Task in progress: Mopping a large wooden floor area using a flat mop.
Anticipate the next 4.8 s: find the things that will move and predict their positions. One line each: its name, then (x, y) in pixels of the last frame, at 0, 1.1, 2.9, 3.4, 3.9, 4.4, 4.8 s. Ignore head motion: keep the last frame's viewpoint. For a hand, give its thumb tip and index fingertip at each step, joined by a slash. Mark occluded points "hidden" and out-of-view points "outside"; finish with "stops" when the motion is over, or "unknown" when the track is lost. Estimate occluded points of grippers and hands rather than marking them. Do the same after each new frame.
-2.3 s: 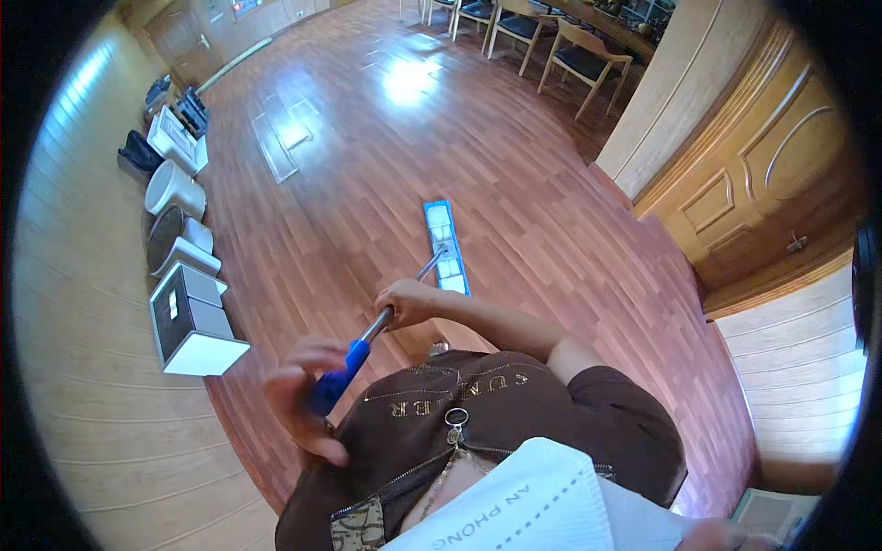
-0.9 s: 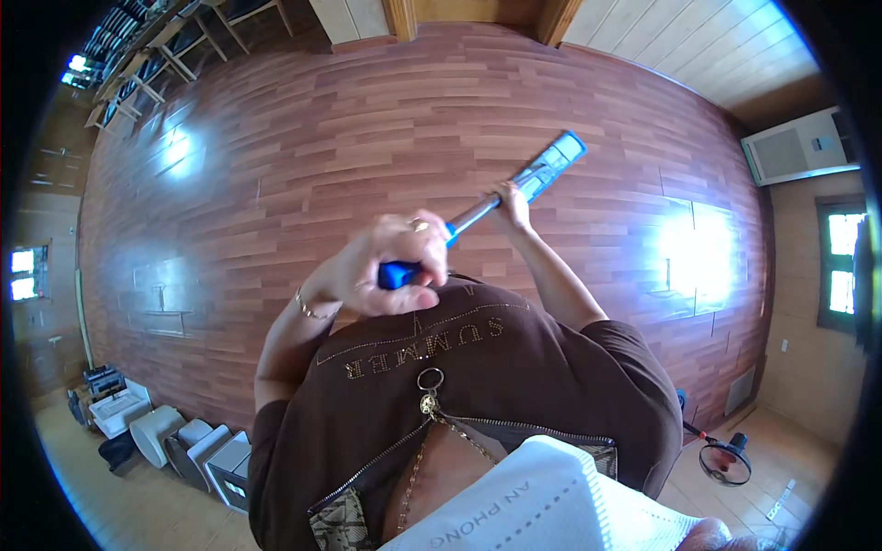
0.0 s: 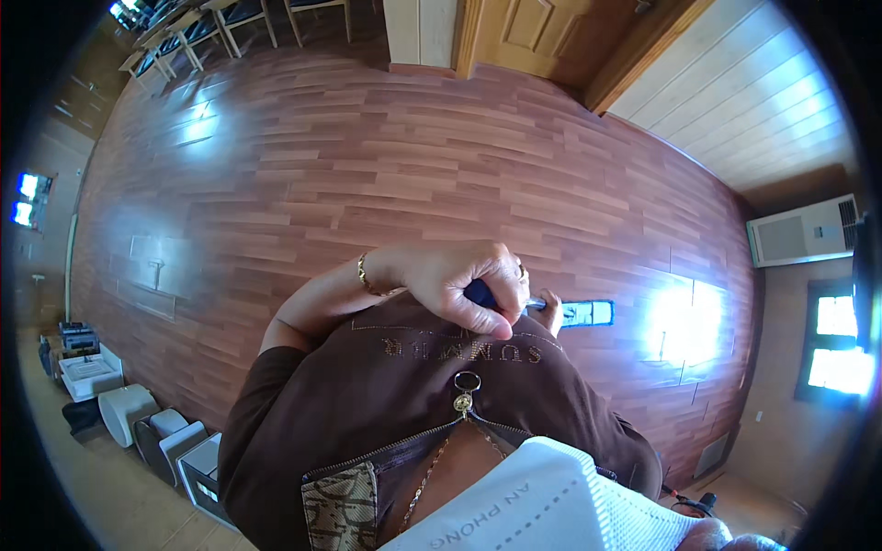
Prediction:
blue flat mop with metal handle: (576, 314) (429, 114) (288, 251) (338, 133) (459, 116) (532, 191) (520, 200)
left hand: (505, 345)/(485, 330) (414, 225)/(401, 230) (438, 396)/(407, 403) (392, 276)/(380, 265) (400, 271)/(399, 250) (427, 245)/(426, 239) (437, 284)/(420, 275)
right hand: (526, 298)/(535, 301) (401, 184)/(412, 176) (336, 329)/(336, 325) (350, 218)/(347, 213) (422, 189)/(428, 185) (486, 213)/(489, 212) (470, 228)/(481, 226)

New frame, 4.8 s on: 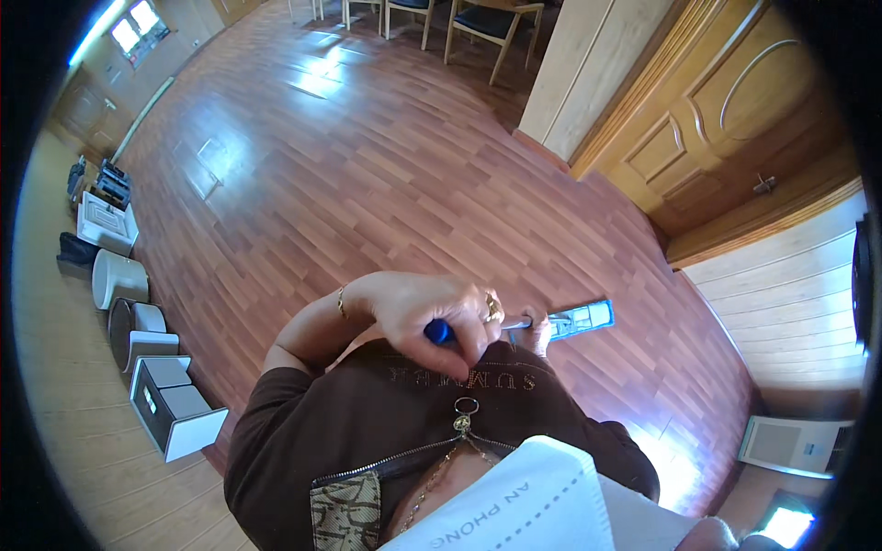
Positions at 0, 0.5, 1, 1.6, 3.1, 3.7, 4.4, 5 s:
blue flat mop with metal handle: (565, 322) (498, 222) (469, 156) (462, 117) (425, 165) (326, 158) (295, 199) (422, 205)
left hand: (460, 380)/(450, 363) (482, 356)/(466, 345) (524, 231)/(529, 188) (481, 260)/(482, 228) (500, 239)/(491, 236) (399, 208)/(386, 209) (367, 243)/(358, 247) (465, 290)/(456, 284)
right hand: (510, 316)/(519, 319) (461, 261)/(469, 239) (483, 218)/(489, 191) (523, 188)/(530, 182) (526, 279)/(534, 283) (413, 249)/(420, 246) (389, 287)/(401, 286) (416, 405)/(437, 415)

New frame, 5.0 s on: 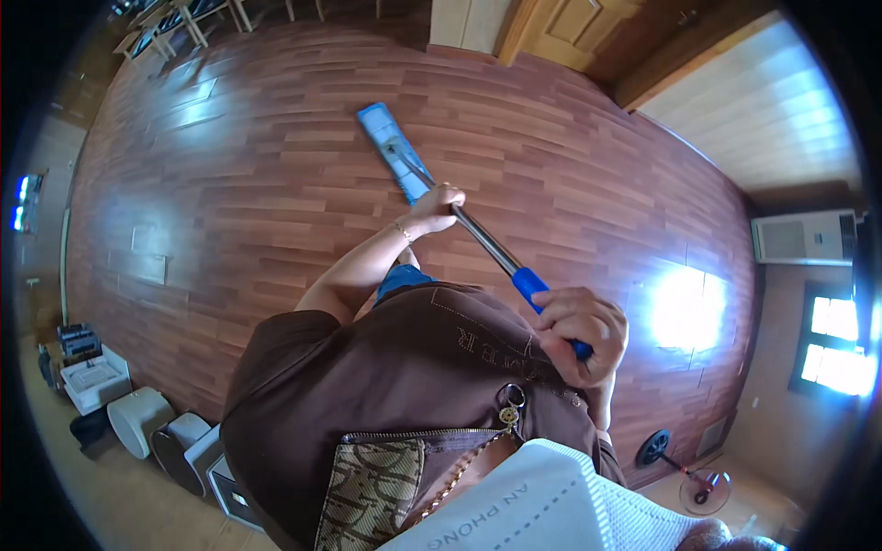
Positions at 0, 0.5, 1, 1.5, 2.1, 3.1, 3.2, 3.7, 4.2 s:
blue flat mop with metal handle: (395, 152) (480, 205) (360, 217) (252, 229) (207, 317) (262, 437) (274, 442) (255, 391) (259, 310)
left hand: (463, 211)/(452, 210) (537, 298)/(536, 291) (486, 291)/(482, 286) (363, 233)/(358, 236) (289, 284)/(284, 295) (320, 368)/(319, 380) (327, 369)/(327, 381) (334, 330)/(330, 341) (357, 294)/(342, 299)
right hand: (536, 335)/(557, 332) (641, 514)/(660, 467) (670, 481)/(657, 443) (429, 330)/(439, 321) (327, 372)/(331, 356) (356, 398)/(357, 383) (364, 399)/(368, 384) (403, 449)/(405, 435) (402, 508)/(384, 491)

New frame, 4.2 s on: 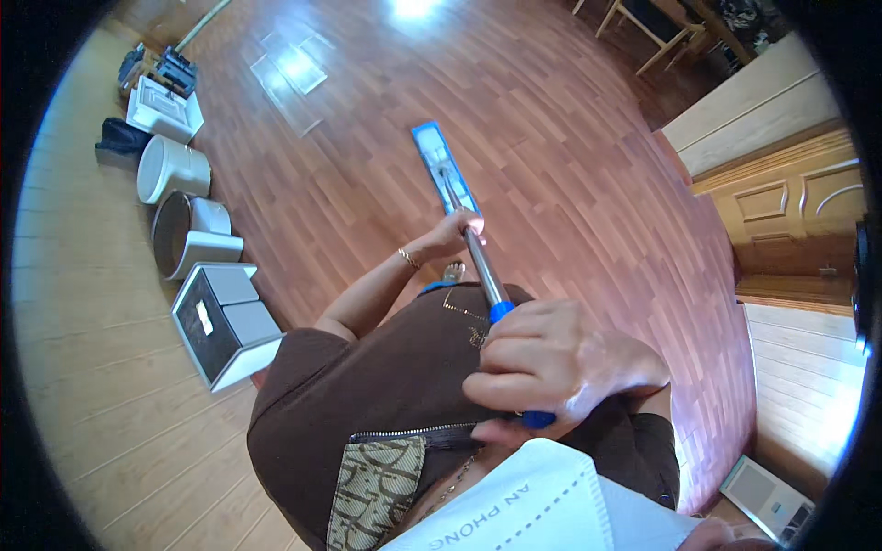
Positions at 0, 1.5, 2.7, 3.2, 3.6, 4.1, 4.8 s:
blue flat mop with metal handle: (444, 169) (512, 182) (613, 320) (516, 456) (426, 487) (433, 469) (531, 312)
left hand: (484, 240)/(470, 233) (323, 315)/(309, 295) (461, 207)/(477, 195) (475, 285)/(495, 289) (485, 394)/(492, 407) (433, 360)/(441, 373) (235, 268)/(260, 250)
right hand: (485, 420)/(496, 388) (409, 233)/(414, 230) (534, 237)/(537, 249) (504, 333)/(499, 339) (468, 401)/(455, 406) (460, 380)/(448, 387) (447, 250)/(457, 248)

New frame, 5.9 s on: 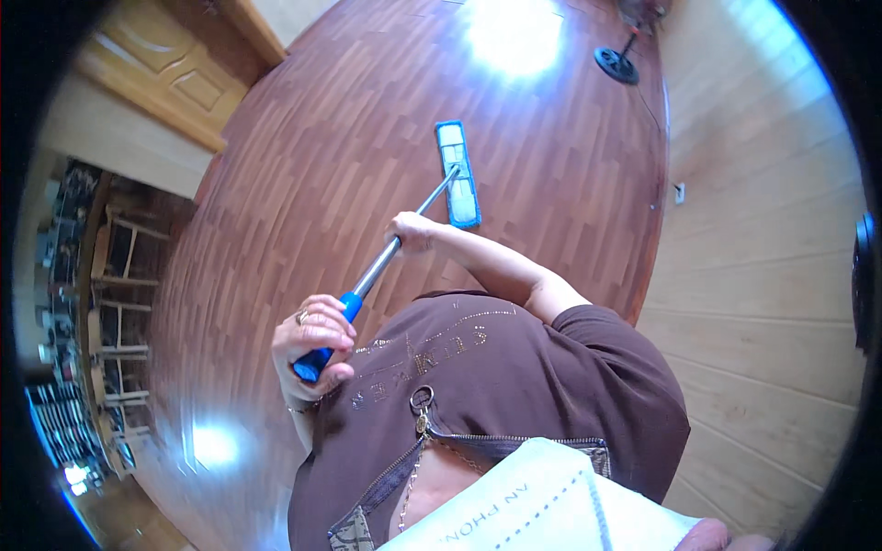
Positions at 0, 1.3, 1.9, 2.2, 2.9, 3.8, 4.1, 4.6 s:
blue flat mop with metal handle: (456, 172) (618, 201) (599, 135) (601, 108) (580, 75) (534, 104) (488, 125) (424, 201)
left hand: (363, 376)/(346, 346) (447, 78)/(476, 98) (514, 164)/(529, 164) (582, 145)/(585, 141) (624, 142)/(623, 90) (612, 164)/(605, 162) (593, 162)/(585, 163) (508, 174)/(499, 178)
right hand: (397, 250)/(396, 250) (530, 183)/(542, 199) (540, 163)/(551, 172) (580, 131)/(578, 132) (577, 121)/(579, 117) (749, 163)/(726, 135) (772, 151)/(737, 125) (698, 88)/(650, 75)

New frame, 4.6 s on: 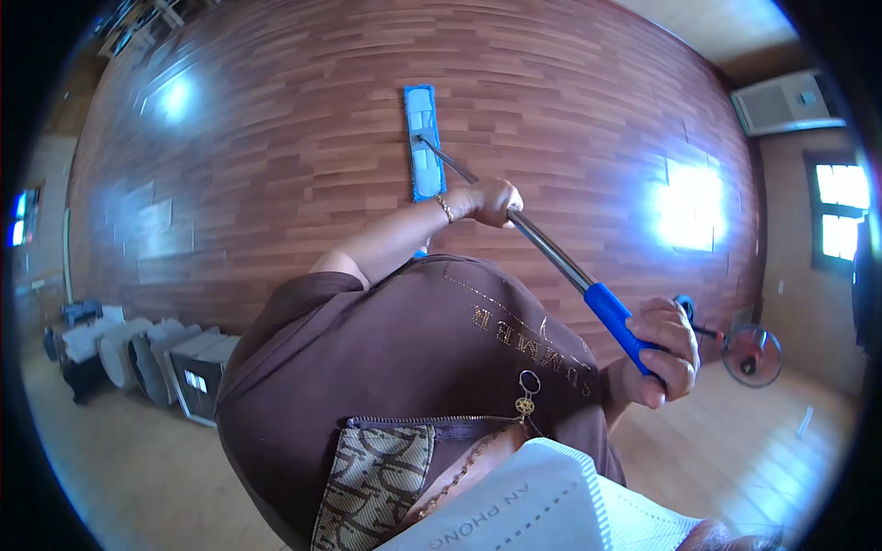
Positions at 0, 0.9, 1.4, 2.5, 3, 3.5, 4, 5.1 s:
blue flat mop with metal handle: (423, 141) (318, 219) (432, 155) (641, 257) (655, 242) (645, 157) (549, 93) (435, 185)
left hand: (511, 224)/(504, 217) (426, 225)/(407, 234) (501, 243)/(479, 237) (585, 332)/(592, 330) (601, 327)/(605, 323) (640, 242)/(643, 237) (593, 151)/(581, 145) (501, 198)/(482, 210)
right hand: (649, 420)/(651, 351) (590, 324)/(573, 298) (595, 480)/(590, 426) (631, 443)/(635, 419) (659, 379)/(654, 383) (701, 304)/(711, 300) (694, 225)/(702, 205) (681, 245)/(683, 243)

